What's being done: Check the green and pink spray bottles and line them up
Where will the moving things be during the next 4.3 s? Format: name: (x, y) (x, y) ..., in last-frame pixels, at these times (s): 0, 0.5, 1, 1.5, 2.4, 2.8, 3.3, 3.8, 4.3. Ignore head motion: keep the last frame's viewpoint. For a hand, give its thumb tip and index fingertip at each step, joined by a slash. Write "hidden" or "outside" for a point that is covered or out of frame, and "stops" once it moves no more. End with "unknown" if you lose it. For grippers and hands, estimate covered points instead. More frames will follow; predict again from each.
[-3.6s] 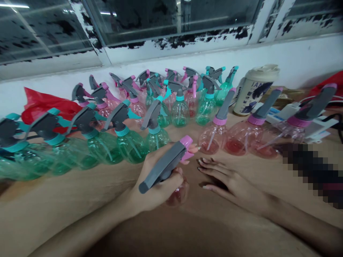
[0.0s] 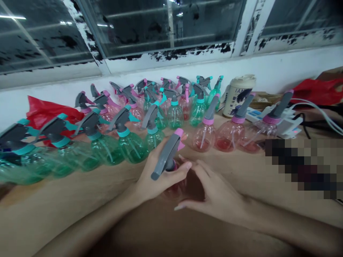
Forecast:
pink spray bottle with grey trigger head: (171, 168) (180, 160) (182, 138) (182, 135) (181, 131) (181, 128) stops
pink spray bottle with grey trigger head: (206, 128) (206, 128) (206, 128) (206, 128) (206, 128) (206, 128) (208, 126) (209, 129) (221, 148)
left hand: (190, 163)/(184, 134) (174, 178)/(166, 145) (163, 208)/(170, 202) (162, 165)/(166, 147) (159, 165)/(163, 148) (174, 182)/(180, 172) (184, 160)/(189, 145) (182, 161)/(188, 143) (205, 163)/(200, 146)
right hand: (179, 207)/(180, 164) (178, 183)/(183, 156) (180, 151)/(188, 138) (181, 148)/(188, 135) (179, 146)/(187, 126) (215, 140)/(214, 135) (202, 133)/(212, 117) (205, 135)/(210, 125) (213, 161)/(221, 149)

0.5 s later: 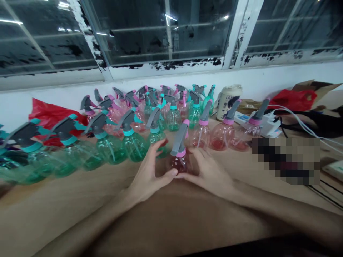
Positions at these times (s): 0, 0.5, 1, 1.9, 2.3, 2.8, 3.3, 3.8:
pink spray bottle with grey trigger head: (180, 155) (181, 137) (180, 135) (179, 131) (179, 128) stops
pink spray bottle with grey trigger head: (202, 128) (202, 128) (202, 128) (202, 128) (202, 128) (203, 126) (204, 129) (215, 143)
left hand: (175, 169)/(168, 141) (165, 199)/(172, 192) (163, 163)/(166, 146) (160, 163)/(164, 147) (174, 176)/(179, 168) (182, 157)/(186, 144) (181, 157)/(186, 142) (201, 157)/(196, 143)
right hand: (179, 174)/(182, 152) (179, 148)/(186, 137) (179, 146)/(186, 135) (178, 144)/(185, 127) (209, 138)/(209, 134) (198, 133)/(206, 120) (201, 135)/(205, 127) (208, 156)/(215, 146)

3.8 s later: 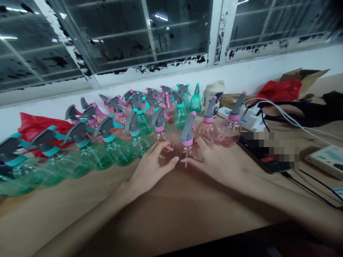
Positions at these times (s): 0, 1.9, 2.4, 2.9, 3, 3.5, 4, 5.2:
pink spray bottle with grey trigger head: (188, 145) (164, 159) (162, 158) (159, 154) (159, 153) (157, 152) stops
left hand: (177, 159)/(174, 145) (168, 156)/(173, 156) (169, 157)/(172, 159) unknown
right hand: (186, 158)/(194, 147) (189, 166)/(186, 162) (189, 169)/(184, 165) (189, 171)/(183, 163) (189, 172)/(183, 163) (189, 173)/(183, 163) (190, 172)/(183, 164) (191, 175)/(184, 166)

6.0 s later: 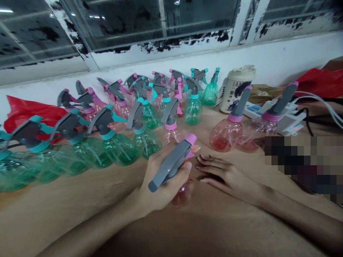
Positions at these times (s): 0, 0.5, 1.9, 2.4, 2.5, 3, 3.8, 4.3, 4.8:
pink spray bottle with grey trigger head: (178, 176) (178, 175) (178, 175) (177, 178) (177, 178) (177, 176) (203, 161) (202, 134) (199, 128)
left hand: (188, 162)/(198, 157) (190, 164)/(198, 155) (182, 165)/(194, 158) (183, 165)/(190, 167) (183, 168)/(191, 171) (189, 163)/(198, 155) (192, 182)/(173, 129) (180, 155)/(181, 141) (177, 154)/(181, 137)
right hand: (205, 181)/(196, 172) (205, 181)/(197, 171) (205, 182)/(196, 173) (205, 182)/(196, 173) (205, 182)/(196, 173) (202, 197)/(194, 165) (194, 178)/(198, 158) (195, 142)/(205, 127) (193, 134)/(202, 122)

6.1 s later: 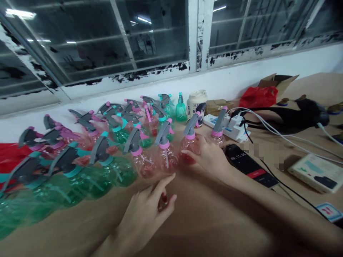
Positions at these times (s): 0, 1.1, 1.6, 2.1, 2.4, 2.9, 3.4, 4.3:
pink spray bottle with grey trigger head: (189, 143) (179, 203) outside (102, 229) (107, 219) (109, 216) (112, 224) (106, 224)
left hand: (171, 197)/(176, 179) (185, 209)/(175, 170) (123, 221)/(124, 211) (131, 198)/(132, 196) (135, 194)/(138, 186) (139, 196)/(145, 183) (141, 196)/(138, 198) (140, 201)/(150, 180)
right hand: (186, 149)/(195, 135) (178, 219)/(186, 193) (143, 244)/(151, 212) (174, 175)/(180, 152) (173, 171)/(178, 151) (180, 178)/(183, 167) (164, 216)/(158, 193) (166, 226)/(159, 193)

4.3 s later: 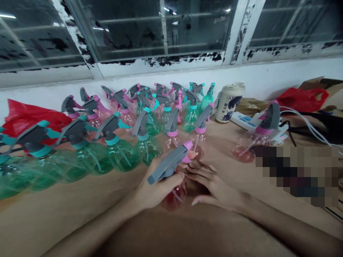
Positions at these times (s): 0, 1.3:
left hand: (182, 174)/(193, 155) (178, 173)/(179, 173)
right hand: (193, 206)/(184, 175) (195, 196)/(188, 174)

